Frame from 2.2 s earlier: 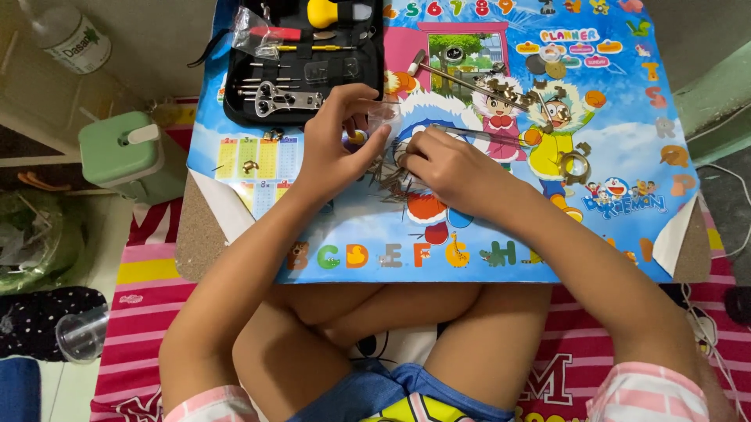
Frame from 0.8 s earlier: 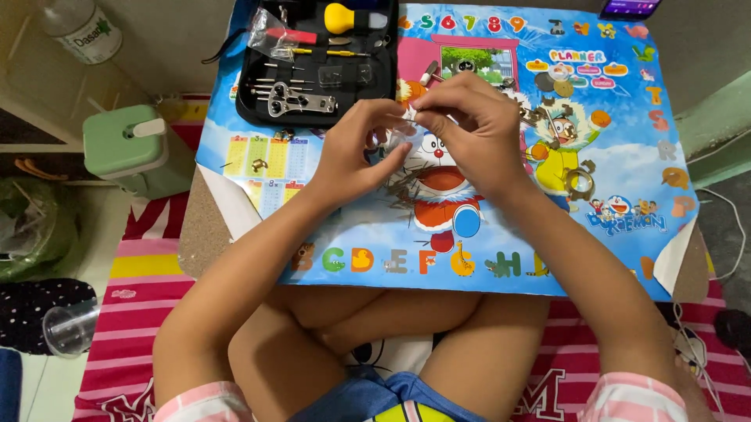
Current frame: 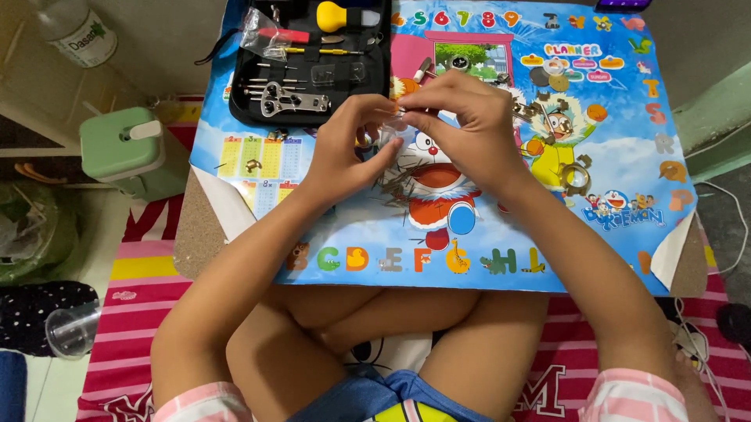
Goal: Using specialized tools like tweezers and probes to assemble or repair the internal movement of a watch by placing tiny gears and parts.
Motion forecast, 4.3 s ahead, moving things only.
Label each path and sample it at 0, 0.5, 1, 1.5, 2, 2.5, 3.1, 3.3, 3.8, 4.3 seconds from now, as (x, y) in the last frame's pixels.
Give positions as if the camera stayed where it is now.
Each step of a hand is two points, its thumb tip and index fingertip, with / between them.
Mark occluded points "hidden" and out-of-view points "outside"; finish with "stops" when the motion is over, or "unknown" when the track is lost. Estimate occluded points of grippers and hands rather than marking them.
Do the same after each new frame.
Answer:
small clear plastic bag: (390, 125) (392, 125) (387, 120) (374, 106) (369, 102) stops
left hand: (398, 143)/(389, 107) (398, 142)/(389, 107) (394, 130)/(382, 100) (380, 122)/(362, 87) (377, 113)/(356, 84) stops
right hand: (405, 119)/(403, 102) (409, 124)/(404, 102) (429, 234)/(427, 242) (461, 354)/(468, 347) (453, 375)/(457, 365) outside (382, 207)/(386, 156) (394, 190)/(390, 168) (392, 217)/(394, 179) (426, 197)/(395, 190)

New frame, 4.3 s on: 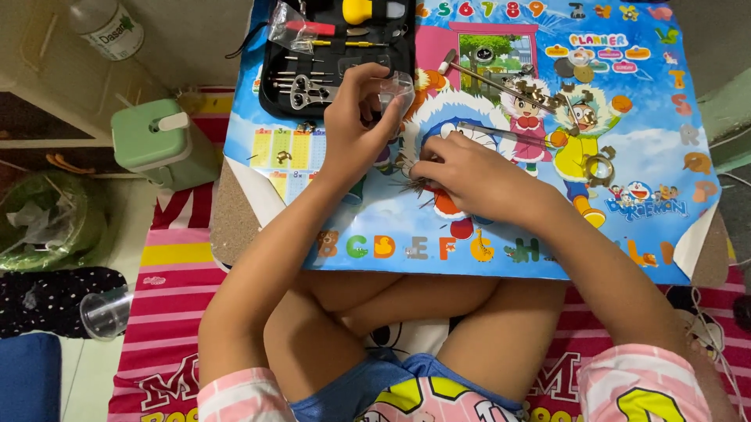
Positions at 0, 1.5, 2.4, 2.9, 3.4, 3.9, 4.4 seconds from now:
small clear plastic bag: (395, 90) (397, 95) (401, 96) (412, 117) (416, 124) stops
thin metal watch pin: hidden hidden (442, 148) (452, 101) (435, 104) (430, 105) (422, 109)
left hand: (401, 103)/(385, 73) (402, 106)/(389, 79) (405, 107)/(393, 83) (422, 129)/(418, 99) (426, 133)/(424, 102) stops
right hand: (448, 186)/(418, 179) (438, 167)/(430, 161) (442, 140)/(432, 138) (454, 98)/(455, 86) (440, 101)/(440, 92) (434, 107)/(433, 98) (430, 116)/(431, 106)

